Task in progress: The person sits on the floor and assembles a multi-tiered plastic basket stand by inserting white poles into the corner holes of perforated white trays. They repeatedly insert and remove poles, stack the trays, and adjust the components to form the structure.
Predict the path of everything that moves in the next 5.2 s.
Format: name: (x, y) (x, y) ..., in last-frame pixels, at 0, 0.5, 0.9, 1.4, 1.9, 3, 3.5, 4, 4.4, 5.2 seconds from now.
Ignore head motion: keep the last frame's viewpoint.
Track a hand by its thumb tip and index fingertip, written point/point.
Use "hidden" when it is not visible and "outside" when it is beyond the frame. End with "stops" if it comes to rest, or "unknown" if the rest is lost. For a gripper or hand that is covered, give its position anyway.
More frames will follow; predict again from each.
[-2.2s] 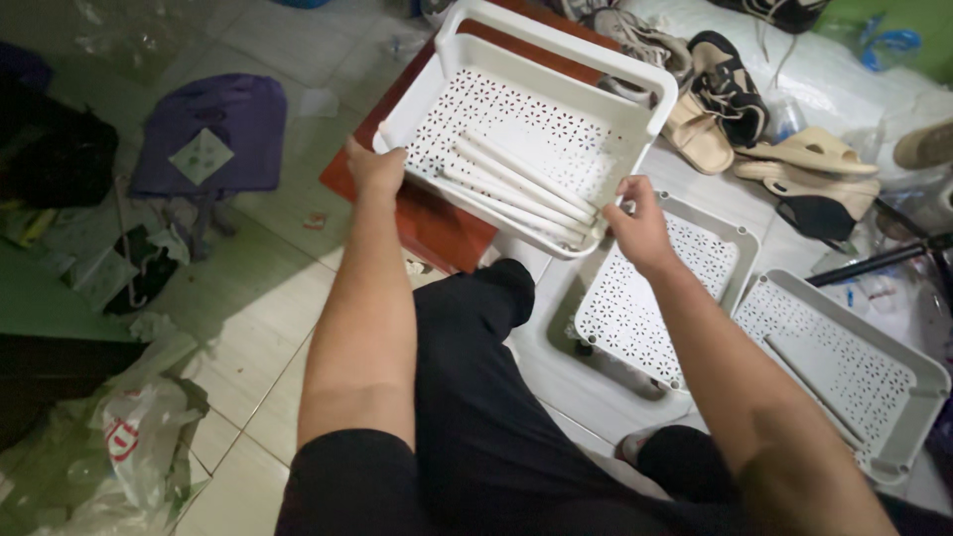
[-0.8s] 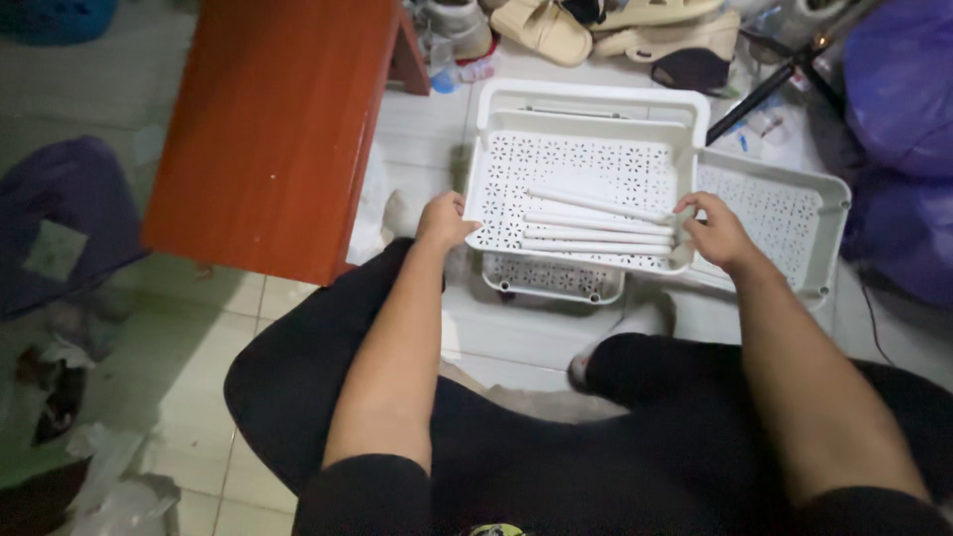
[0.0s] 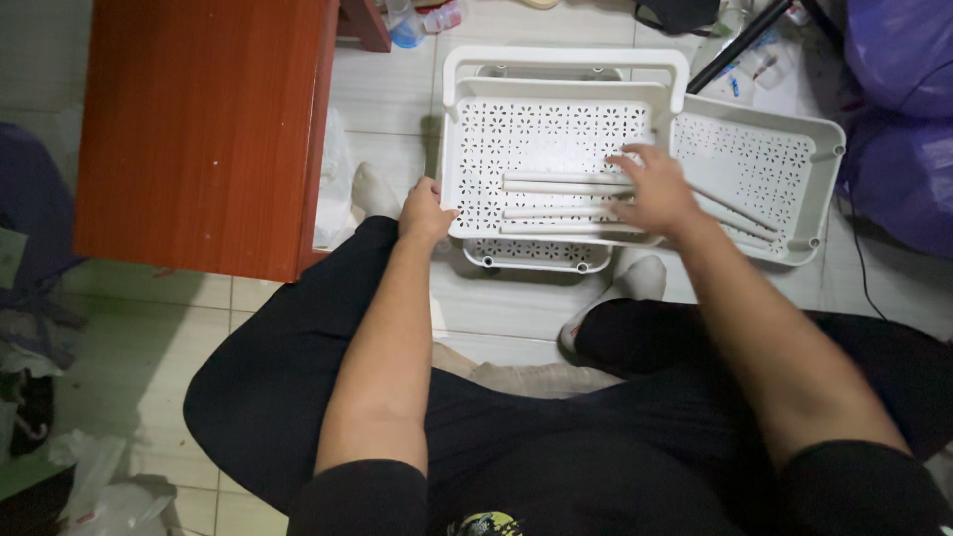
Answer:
white perforated tray with handle: (554, 161) (560, 160) (560, 162) (568, 164) (567, 146) (569, 177) (567, 154) (569, 169) (560, 181) (555, 183)
white plastic pole: (566, 177) (557, 189) (556, 194) (565, 190) (643, 90) (801, 102) (805, 94) (768, 97) (727, 116) (723, 106)
white plastic pole: (566, 188) (557, 200) (556, 203) (562, 196) (634, 94) (780, 99) (790, 92) (757, 97) (717, 118) (712, 109)
white plastic pole: (563, 211) (557, 210) (555, 211) (562, 202) (632, 99) (779, 101) (787, 93) (753, 96) (712, 116) (706, 106)
white plastic pole: (563, 228) (556, 220) (555, 221) (560, 206) (628, 103) (776, 106) (784, 97) (750, 99) (709, 118) (703, 107)
left hand: (456, 214)/(437, 193) (458, 215)/(439, 193) (457, 215)/(437, 182) (537, 254)/(535, 228) (537, 219)/(543, 219) (486, 85)/(462, 60) (355, 128)/(400, 114) (465, 149)/(446, 144) (469, 159)/(451, 164) (466, 170)/(437, 158)
right hand: (613, 210)/(609, 163) (597, 235)/(590, 186) (599, 237)/(591, 198) (607, 224)/(602, 198) (655, 161)/(658, 132) (736, 144)/(724, 137) (747, 117)/(737, 131) (715, 112)/(703, 124) (686, 131)/(676, 136) (670, 140)/(670, 143)

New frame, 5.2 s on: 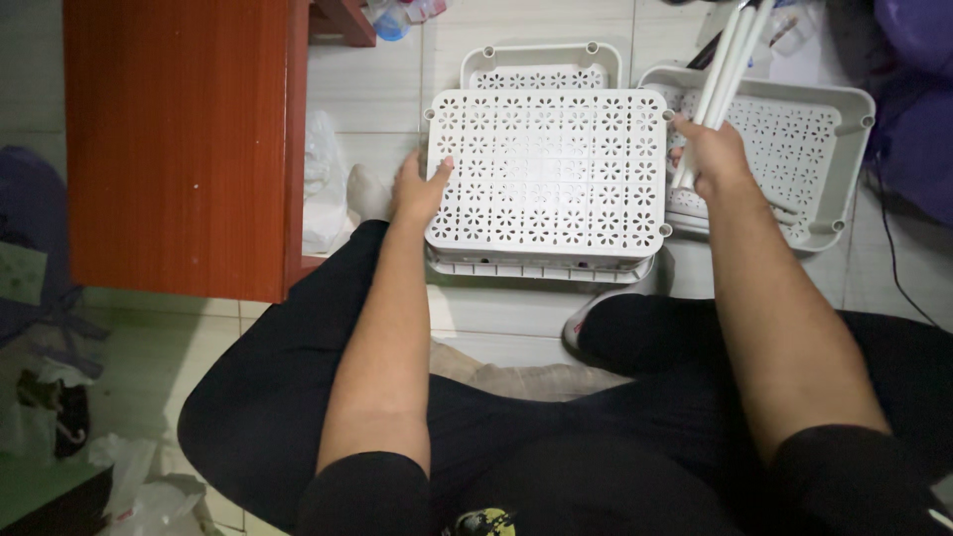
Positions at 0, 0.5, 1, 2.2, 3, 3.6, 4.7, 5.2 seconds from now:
white perforated tray with handle: (546, 174) (528, 188) stops
white plastic pole: (733, 86) (576, 112) (518, 146) (571, 149) (704, 70) (701, 71) (694, 78) (692, 81)
white plastic pole: (722, 86) (570, 106) (510, 142) (481, 152) (523, 195) (523, 203) (511, 203) (512, 205)
white plastic pole: (713, 86) (561, 110) (513, 167) (465, 159) (513, 196) (512, 204) (500, 206) (502, 207)
white plastic pole: (709, 89) (556, 116) (505, 176) (458, 165) (503, 200) (503, 211) (493, 214) (494, 214)
left hand: (450, 163)/(420, 150) (547, 120)/(520, 82) (522, 140)/(532, 129) (457, 125)/(454, 112) (515, 160)/(519, 150) (509, 172)/(514, 163) (498, 173)/(500, 167) (497, 174)/(500, 168)
right hand: (675, 120)/(676, 121) (558, 181)/(564, 161) (540, 199)/(537, 190) (634, 152)/(642, 129) (670, 92)/(679, 77) (675, 96)/(680, 87) (656, 107)/(669, 94) (655, 119)/(660, 105)

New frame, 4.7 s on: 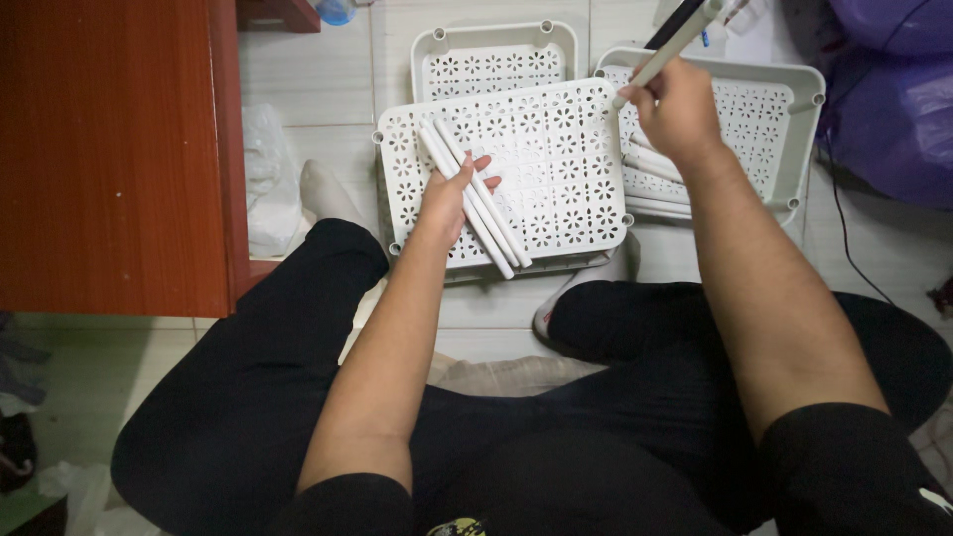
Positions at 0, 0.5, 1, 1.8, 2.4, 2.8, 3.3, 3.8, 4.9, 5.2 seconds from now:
white plastic pole: (667, 54) (664, 57) (649, 69) stops
white plastic pole: (482, 191) (485, 192) (487, 186) (658, 186) (676, 208) (670, 209) (663, 204) (671, 201) (675, 244) (675, 244)
white plastic pole: (472, 194) (474, 195) (475, 191) (525, 209) (496, 216) (495, 214) (494, 214) (497, 214) (546, 170) (533, 173)
white plastic pole: (465, 203) (465, 203) (466, 199) (512, 224) (483, 222) (481, 220) (480, 220) (483, 220) (531, 180) (526, 181)
left hand: (467, 159)/(469, 152) (467, 160)/(470, 153) (470, 157)/(473, 146) (524, 170)/(526, 165) (489, 178)/(488, 177) (489, 180)/(487, 178) (488, 178)/(488, 179) (490, 179)/(488, 180) (532, 119)/(560, 96) (531, 128)/(558, 100)
right hand: (628, 85)/(641, 71) (627, 98)/(632, 83) (619, 145)/(642, 124) (631, 208)/(634, 197) (664, 235)/(669, 221) (655, 237)/(665, 224) (643, 230)/(660, 214) (647, 230)/(663, 214) (728, 258)/(740, 259) (549, 268)/(566, 239)

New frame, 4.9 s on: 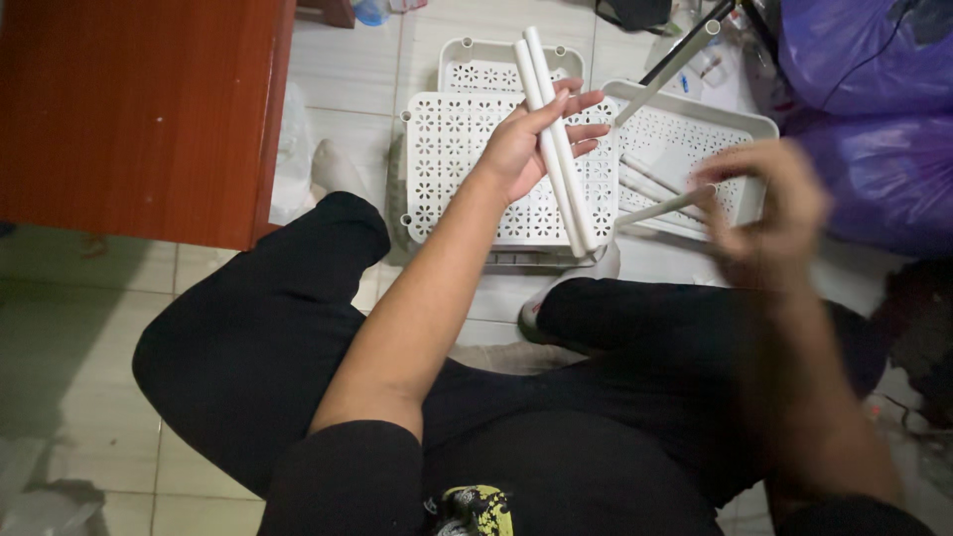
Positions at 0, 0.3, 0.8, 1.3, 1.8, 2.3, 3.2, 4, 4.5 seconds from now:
white plastic pole: (563, 141) (560, 129) (531, 159) (544, 86) (506, 85) (428, 78) (416, 80) (446, 51) (429, 69)
white plastic pole: (549, 149) (549, 143) (519, 117) (491, 143) (454, 155) (401, 147) (402, 151) (412, 156) (415, 152)
left hand: (559, 94)/(579, 84) (559, 96)/(580, 83) (496, 72)/(516, 59) (455, 85)/(480, 86) (413, 103)/(431, 105) (405, 152)/(394, 161) (405, 146)/(399, 153) (413, 147)/(406, 163) (420, 147)/(409, 156)
right hand: (709, 189)/(720, 179) (567, 205)/(582, 182) (562, 224)/(572, 204) (521, 88)/(531, 80) (420, 107)/(427, 95) (381, 102)/(380, 90) (371, 104)/(373, 97) (393, 86)/(396, 78) (401, 108)/(410, 81)

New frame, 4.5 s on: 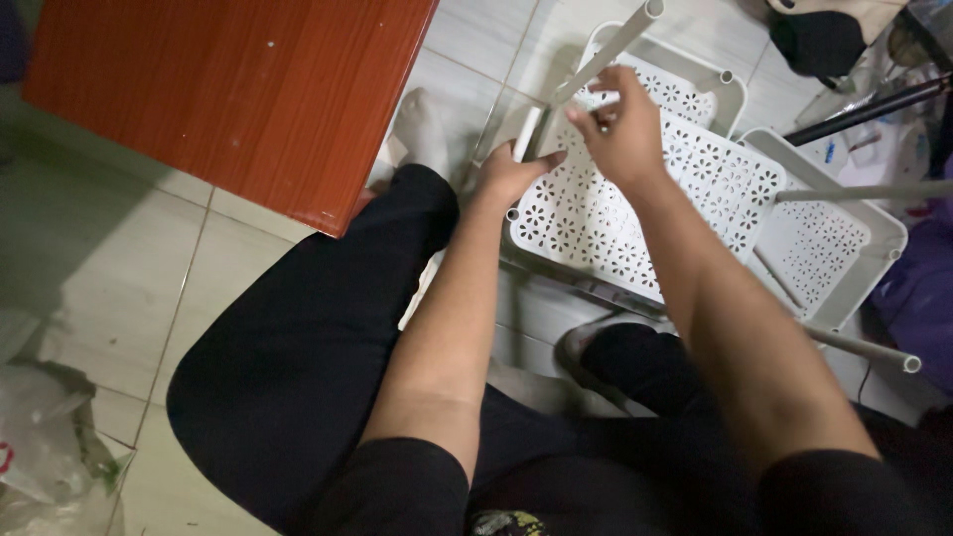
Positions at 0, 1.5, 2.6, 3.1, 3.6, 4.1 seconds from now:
white plastic pole: (526, 134) (653, 194) (542, 215) (544, 224) (532, 231) (532, 231)
left hand: (565, 159)/(539, 156) (531, 171)/(520, 176) (521, 175)/(523, 195) (525, 172)/(524, 194) (526, 177)/(528, 188) (528, 170)/(536, 172)
right hand: (570, 113)/(595, 84) (567, 225)/(573, 212) (519, 234)/(517, 222) (527, 234)/(537, 219) (572, 295)/(581, 244) (752, 349)/(742, 338)

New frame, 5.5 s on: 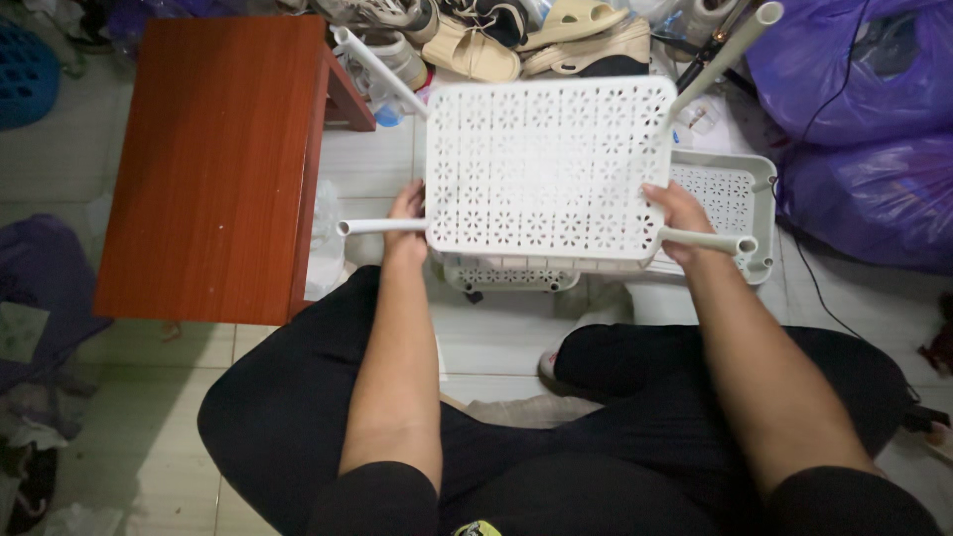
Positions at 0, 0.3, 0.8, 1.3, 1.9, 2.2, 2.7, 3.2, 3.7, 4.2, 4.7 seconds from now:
white perforated tray with handle: (546, 171) (600, 113) (660, 85) (621, 77) (555, 91) (451, 109) (295, 146) (224, 153) (198, 150) (218, 154) (218, 154)
white plastic pole: (721, 64) (785, 40) (635, 99) (545, 181) (613, 64) outside outside (277, 10) (275, 21) (272, 32) hidden
white plastic pole: (706, 240) (681, 243) (621, 252) (603, 283) (625, 251) (621, 197) (404, 155) (252, 60) (243, 77) (243, 99) (243, 99)
white plastic pole: (383, 71) (393, 57) (422, 18) (411, 61) (253, 75) (185, 81) (82, 91) (14, 117) (7, 112) stops
white plastic pole: (383, 226) (389, 137) (468, 141) (505, 134) (272, 142) (121, 128) (4, 191) outside outside outside outside
left hand: (412, 186)/(425, 181) (423, 173)/(437, 166) (491, 155)/(504, 144) (460, 138)/(473, 117) (178, 93)/(180, 77) (0, 140)/outside (152, 221)/(128, 211) (88, 226)/(79, 231) (65, 218)/(53, 225) (53, 237)/outside (169, 124)/(155, 105)
right hand: (647, 188)/(638, 179) (676, 172)/(682, 147) (706, 163)/(743, 130) (674, 188)/(716, 153) (657, 157)/(661, 128) (562, 153)/(530, 120) (402, 146)/(387, 145) (324, 116)/(318, 125) (313, 117)/(302, 122) (337, 140)/(333, 140) (413, 170)/(406, 151)

